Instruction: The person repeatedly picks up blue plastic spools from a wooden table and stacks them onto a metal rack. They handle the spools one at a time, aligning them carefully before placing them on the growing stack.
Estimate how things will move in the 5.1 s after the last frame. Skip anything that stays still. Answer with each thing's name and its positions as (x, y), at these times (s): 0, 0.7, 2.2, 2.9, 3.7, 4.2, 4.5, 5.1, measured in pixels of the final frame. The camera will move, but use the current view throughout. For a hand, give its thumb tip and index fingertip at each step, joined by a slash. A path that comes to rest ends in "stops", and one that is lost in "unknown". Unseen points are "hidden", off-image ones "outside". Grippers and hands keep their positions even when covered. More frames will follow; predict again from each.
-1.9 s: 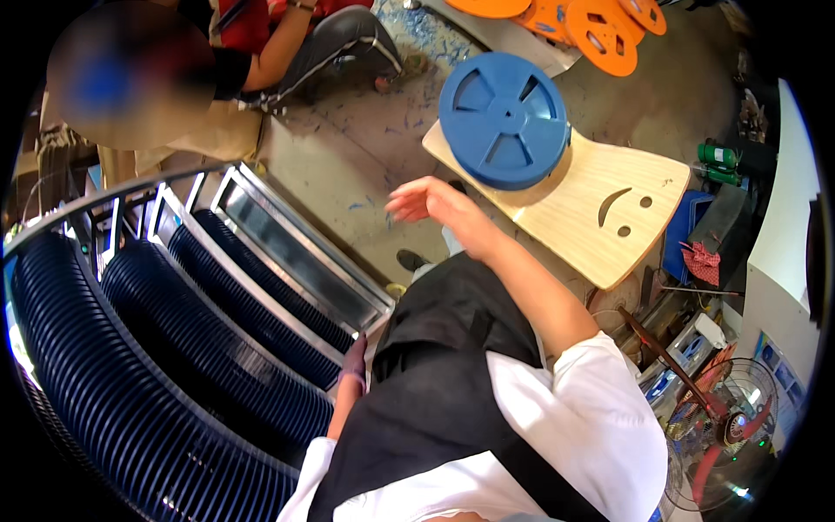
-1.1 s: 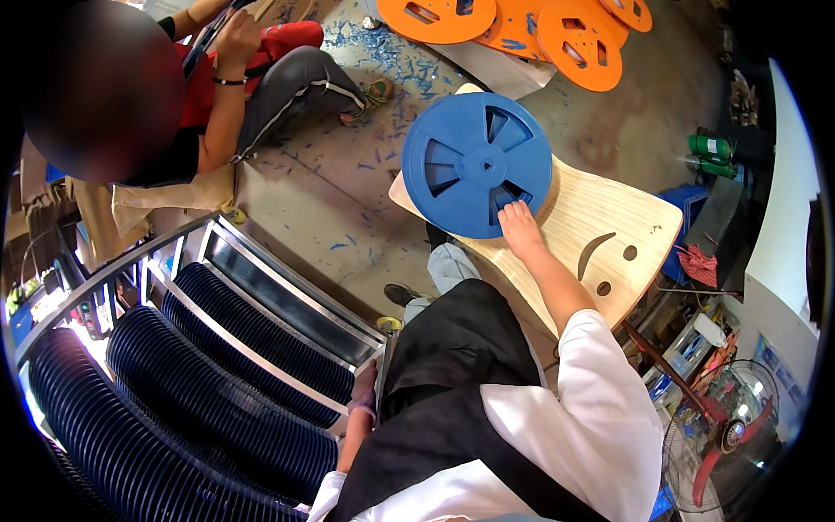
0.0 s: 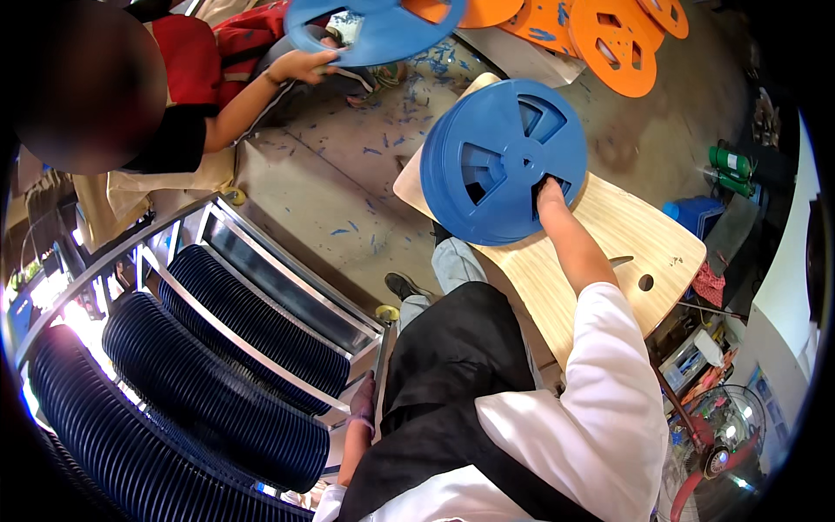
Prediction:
stack of blue plastic spools: (509, 162) (523, 184) (515, 220) (213, 348) (177, 351) (133, 309) (116, 306) (113, 249)
left hand: (371, 374)/(373, 374) (381, 369)/(382, 373) (363, 351)/(370, 350) (331, 348)/(334, 335) (241, 335)/(247, 310) (249, 312)/(255, 295) (229, 317)/(239, 295) (199, 262)/(217, 262)
right hand: (547, 210)/(542, 198) (527, 248)/(522, 232) (501, 185)/(504, 183) (254, 329)/(250, 302) (202, 365)/(207, 343) (166, 359)/(174, 344) (167, 360)/(172, 335) (135, 279)/(145, 271)

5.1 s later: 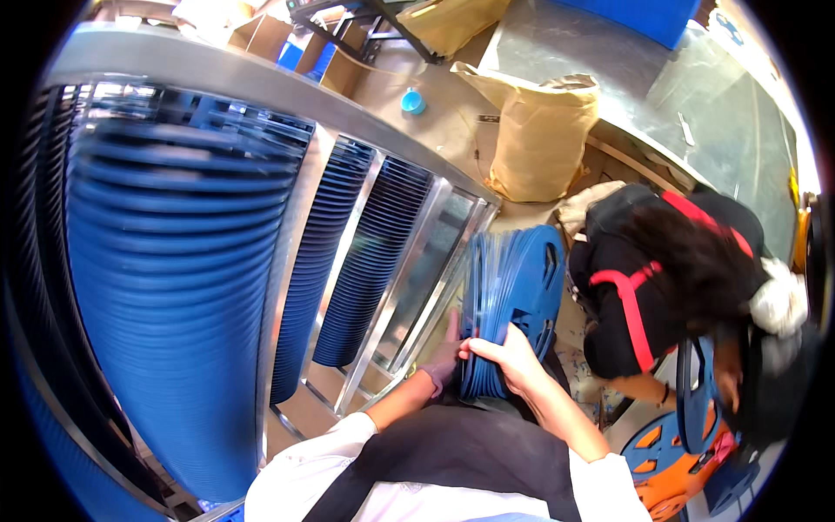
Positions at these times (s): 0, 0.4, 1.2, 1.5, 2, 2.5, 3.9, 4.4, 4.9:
stack of blue plastic spools: (511, 303) (514, 261) (506, 268) (498, 329) (471, 403) (478, 420) (482, 423) (498, 442) (501, 437)
left hand: (470, 333)/(460, 320) (486, 303)/(466, 278) (474, 316)/(456, 275) (457, 358)/(433, 309) (378, 381)/(387, 351) (458, 426)/(454, 371) (460, 426)/(473, 417) (383, 399)/(422, 404) (367, 398)/(407, 404)
right hand: (473, 343)/(476, 332) (499, 275)/(495, 275) (474, 325)/(475, 312) (489, 400)/(481, 378) (512, 455)/(510, 431) (461, 470)/(469, 440) (460, 464)/(460, 444) (520, 471)/(503, 465) (539, 492)/(514, 480)

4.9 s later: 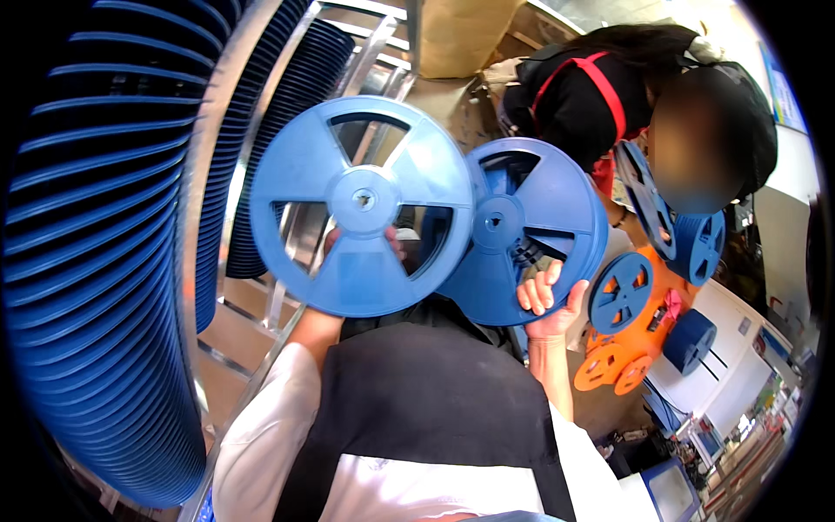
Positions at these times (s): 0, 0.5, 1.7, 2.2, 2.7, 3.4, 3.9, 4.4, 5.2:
stack of blue plastic spools: (522, 231) (511, 223) (492, 222) (502, 232) (500, 190) (472, 126) (473, 110) (475, 107) (485, 124)
small bunch of blue plastic spools: (363, 205) (323, 233) (383, 194) (377, 163) (374, 122) outside outside outside (373, 8)
left hand: (337, 227)/(390, 227) (319, 252)/(355, 234) (392, 225)/(421, 221) (349, 187)/(402, 176) (353, 145)/(376, 135) (369, 32)/(367, 43) outside/(371, 17) outside/(364, 3) (320, 23)/(329, 29)
right hand: (592, 280)/(555, 281) (600, 273)/(560, 274) (470, 262)/(467, 250) (506, 249)/(496, 247) (489, 211)/(480, 212) (460, 146)/(451, 155) (458, 128)/(451, 139) (461, 121)/(453, 133) (477, 160)/(473, 155)

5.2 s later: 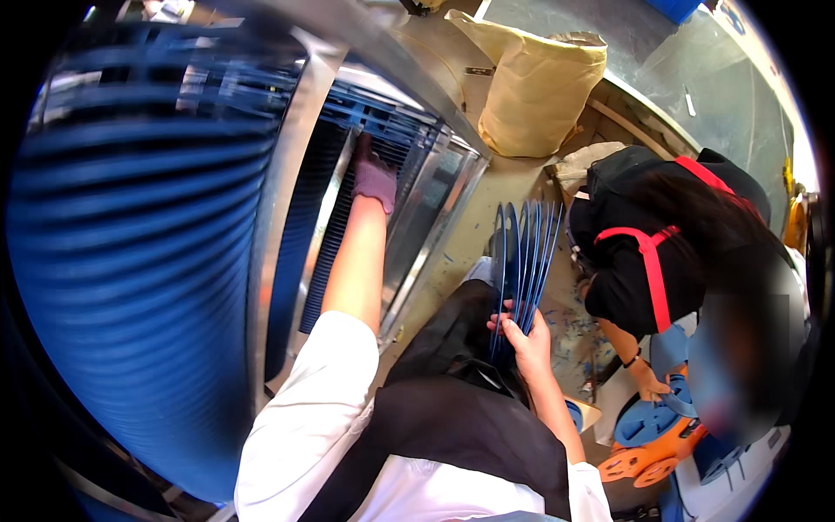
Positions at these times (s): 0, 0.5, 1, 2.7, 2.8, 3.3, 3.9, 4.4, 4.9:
stack of blue plastic spools: (524, 274) (498, 337) (490, 355) (534, 362) (530, 361) (514, 370) (536, 383) (538, 380) (539, 361)
small bunch of blue plastic spools: hidden hidden hidden (371, 329) (357, 326) (441, 338) (440, 345) (427, 345) (393, 329)
left hand: (365, 138)/(381, 133) (388, 333)/(385, 316) (371, 359)/(362, 333) (354, 344)/(396, 328) (353, 342)/(389, 327) (441, 361)/(447, 339) (431, 370)/(469, 364) (404, 360)/(451, 352) (372, 345)/(417, 338)
right hand: (505, 319)/(508, 304) (572, 383)/(559, 357) (567, 407)/(558, 378) (572, 422)/(566, 394) (578, 424)/(570, 393) (547, 418)/(542, 385) (524, 410)/(531, 388) (544, 404)/(542, 388) (574, 415)/(563, 384)

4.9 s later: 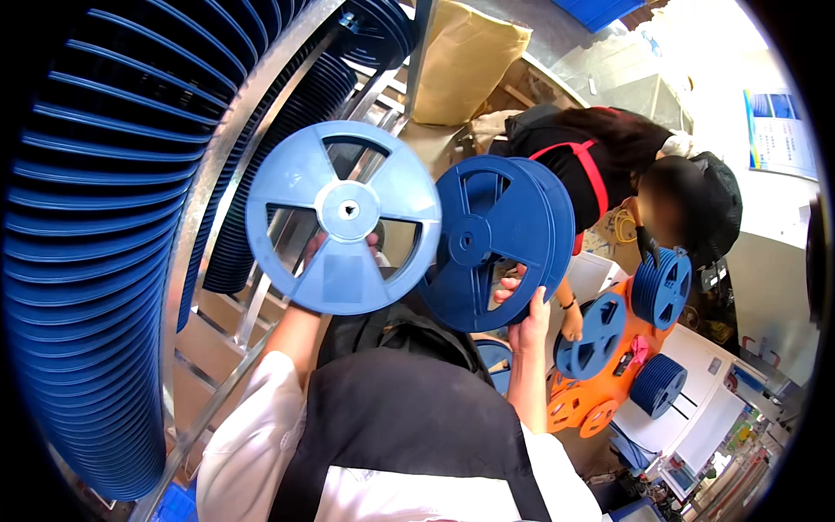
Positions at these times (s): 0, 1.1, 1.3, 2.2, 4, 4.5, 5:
stack of blue plastic spools: (496, 243) (429, 224) (489, 236) (498, 280) (439, 172) (464, 160) (436, 197)
small bunch of blue plastic spools: (344, 217) (382, 228) (396, 239) (379, 239) (346, 60) (353, 53) (353, 53)
left hand: (322, 233)/(368, 230) (417, 265)/(445, 260) (396, 269)/(432, 264) (356, 261)/(400, 240) (366, 66)/(355, 57) (318, 76)/(320, 89) (293, 226)/(281, 206)
right hand: (546, 284)/(522, 267) (402, 317)/(409, 278) (465, 299)/(470, 273) (526, 288)/(507, 285) (458, 190)/(445, 192) (539, 194)/(500, 192) (532, 221)/(508, 212)

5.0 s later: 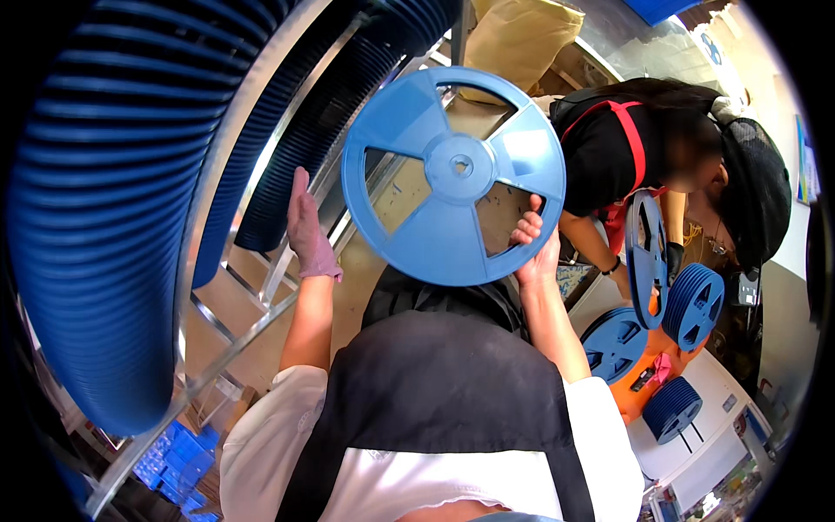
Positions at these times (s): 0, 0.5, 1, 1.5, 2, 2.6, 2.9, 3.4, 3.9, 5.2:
stack of blue plastic spools: (457, 172) (456, 175) (395, 203) (380, 188) (356, 140) (354, 68) (358, 33) (319, 40) hidden hidden
left hand: (301, 191)/(296, 171) (315, 208)/(298, 180) (393, 224)/(447, 205) (352, 204)/(411, 176) (364, 147)/(384, 142) (357, 51)/(377, 58) (349, 25)/(370, 15) (332, 23)/(358, 11) (424, 174)/(424, 182) (428, 263)/(424, 247)
right hand: (559, 209)/(533, 196) (570, 218)/(540, 201) (453, 291)/(448, 251) (532, 276)/(520, 255) (514, 250)/(502, 236) (494, 192)/(480, 186) (487, 172)/(472, 168) (473, 187)/(462, 180) (464, 329)/(464, 321) (487, 353)/(496, 352)

